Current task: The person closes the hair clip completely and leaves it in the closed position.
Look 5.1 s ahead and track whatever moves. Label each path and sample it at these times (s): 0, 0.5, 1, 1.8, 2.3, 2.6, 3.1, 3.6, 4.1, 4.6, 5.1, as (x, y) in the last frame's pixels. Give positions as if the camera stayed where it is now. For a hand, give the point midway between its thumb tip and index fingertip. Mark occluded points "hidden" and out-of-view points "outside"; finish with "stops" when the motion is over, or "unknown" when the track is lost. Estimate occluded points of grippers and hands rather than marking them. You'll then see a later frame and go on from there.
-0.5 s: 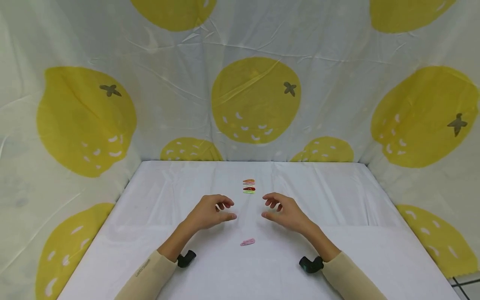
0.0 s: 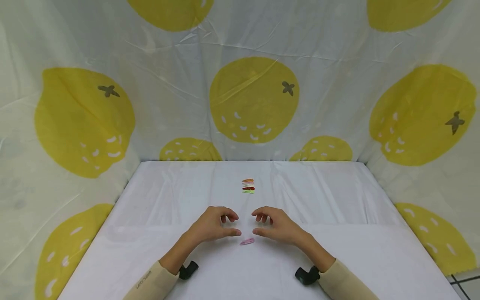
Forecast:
pink snap hair clip: (247, 242) (247, 242) (247, 242) (248, 243) (248, 229) (249, 220) (248, 199) (249, 187) stops
left hand: (234, 228) (238, 243) (238, 245) (240, 245) (240, 232) (240, 222) (243, 200) (246, 192) (245, 186) stops
right hand: (248, 224) (246, 238) (246, 244) (246, 245) (246, 231) (247, 223) (247, 204) (248, 190) stops

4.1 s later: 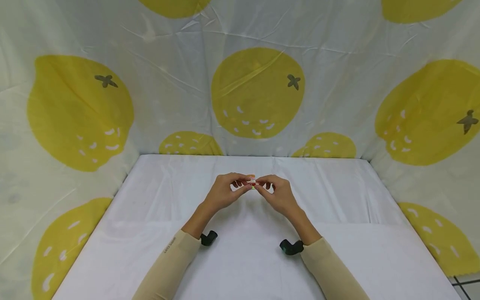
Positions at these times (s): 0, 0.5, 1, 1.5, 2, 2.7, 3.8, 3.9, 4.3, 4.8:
pink snap hair clip: (252, 182) (252, 182) (253, 183) (252, 184) (252, 184) (252, 185) (252, 188) (252, 189) (250, 192) (250, 193)
left hand: (247, 184) (245, 186) (245, 186) (244, 186) (244, 187) (245, 187) (243, 191) (243, 191) stops

